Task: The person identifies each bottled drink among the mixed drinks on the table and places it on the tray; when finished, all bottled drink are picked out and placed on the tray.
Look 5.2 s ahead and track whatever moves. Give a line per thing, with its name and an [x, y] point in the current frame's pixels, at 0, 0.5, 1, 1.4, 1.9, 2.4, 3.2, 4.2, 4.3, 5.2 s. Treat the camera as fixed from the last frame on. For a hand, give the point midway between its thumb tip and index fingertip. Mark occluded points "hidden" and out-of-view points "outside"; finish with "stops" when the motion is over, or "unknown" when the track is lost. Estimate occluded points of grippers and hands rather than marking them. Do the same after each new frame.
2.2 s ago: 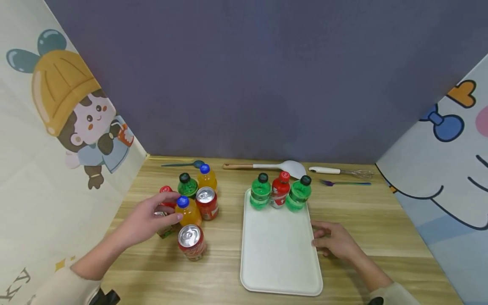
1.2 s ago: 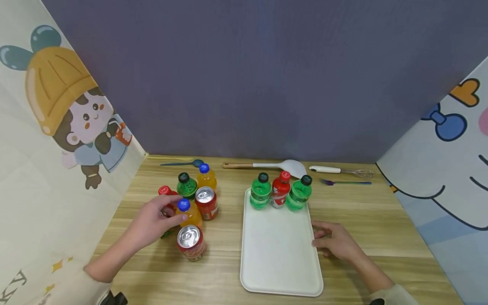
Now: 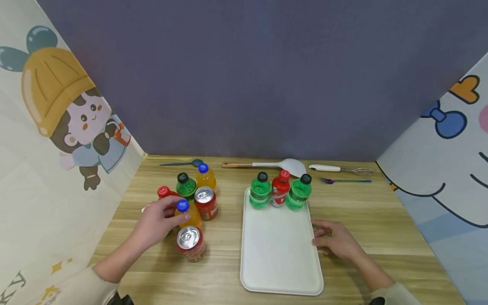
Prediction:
orange soda bottle with blue cap: [188, 215] [189, 216] [185, 215] [183, 212] [180, 202] [188, 193] [239, 190] [292, 211] [294, 213] [301, 215]
left hand: [188, 211] [188, 211] [183, 209] [180, 204] [178, 191] [187, 183] [243, 179] [304, 200] [307, 202] [315, 205]

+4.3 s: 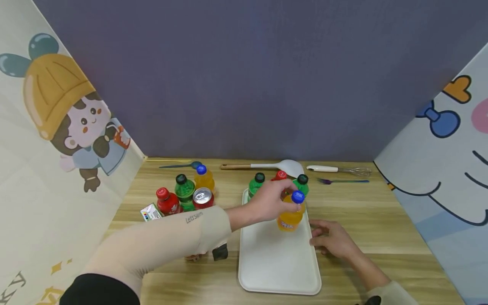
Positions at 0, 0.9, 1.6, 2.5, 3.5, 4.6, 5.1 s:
orange soda bottle with blue cap: [291, 213] [298, 215] stops
left hand: [303, 202] [311, 205] [313, 207] [300, 207] [221, 198] [157, 190] [162, 195]
right hand: [312, 234] [312, 233] [314, 234] [313, 234] [313, 236] [315, 246] [316, 247]

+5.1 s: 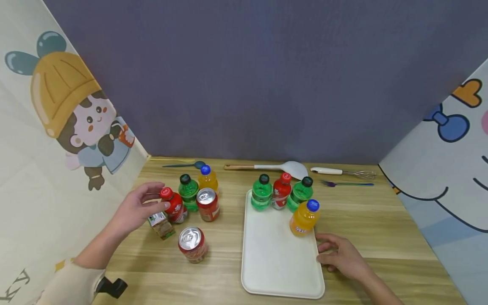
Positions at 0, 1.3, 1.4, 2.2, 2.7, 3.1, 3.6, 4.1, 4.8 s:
red cola bottle: [173, 205] [175, 205] [175, 205] [167, 196] [159, 191] [153, 187] [178, 185] [221, 185] [260, 197]
left hand: [166, 195] [172, 198] [172, 198] [162, 188] [151, 181] [144, 175] [172, 172] [222, 174] [268, 188]

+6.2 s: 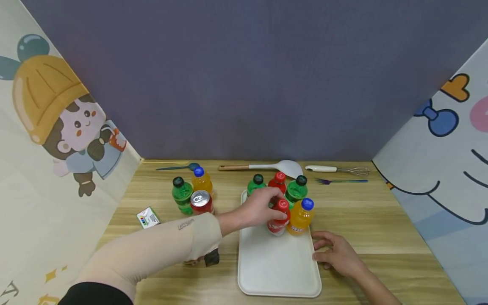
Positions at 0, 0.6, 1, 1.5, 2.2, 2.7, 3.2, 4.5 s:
left hand: [288, 211] [289, 213] [286, 212] [258, 206] [205, 183] [178, 174] [178, 182] [183, 186]

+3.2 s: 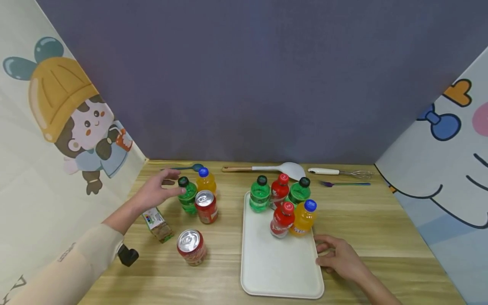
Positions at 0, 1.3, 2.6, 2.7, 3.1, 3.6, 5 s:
green soda bottle with black cap: [188, 195] [188, 195] [172, 181] [174, 181] [199, 188] [236, 203] [258, 221]
left hand: [183, 182] [188, 186] [167, 171] [169, 170] [197, 176] [240, 194] [267, 216]

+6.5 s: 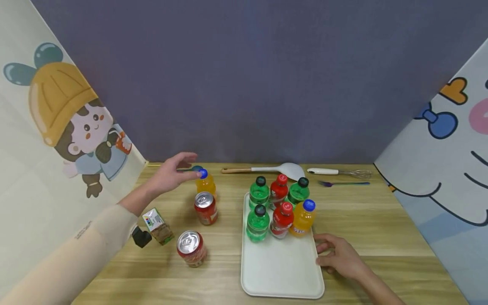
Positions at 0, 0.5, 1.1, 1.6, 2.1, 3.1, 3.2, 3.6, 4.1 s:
orange soda bottle with blue cap: [205, 182] [205, 181] [206, 181] [203, 182] [194, 179] [205, 186] [212, 191] [234, 211] [265, 236]
left hand: [200, 165] [207, 176] [207, 179] [204, 178] [195, 170] [204, 173] [211, 179] [240, 202] [276, 228]

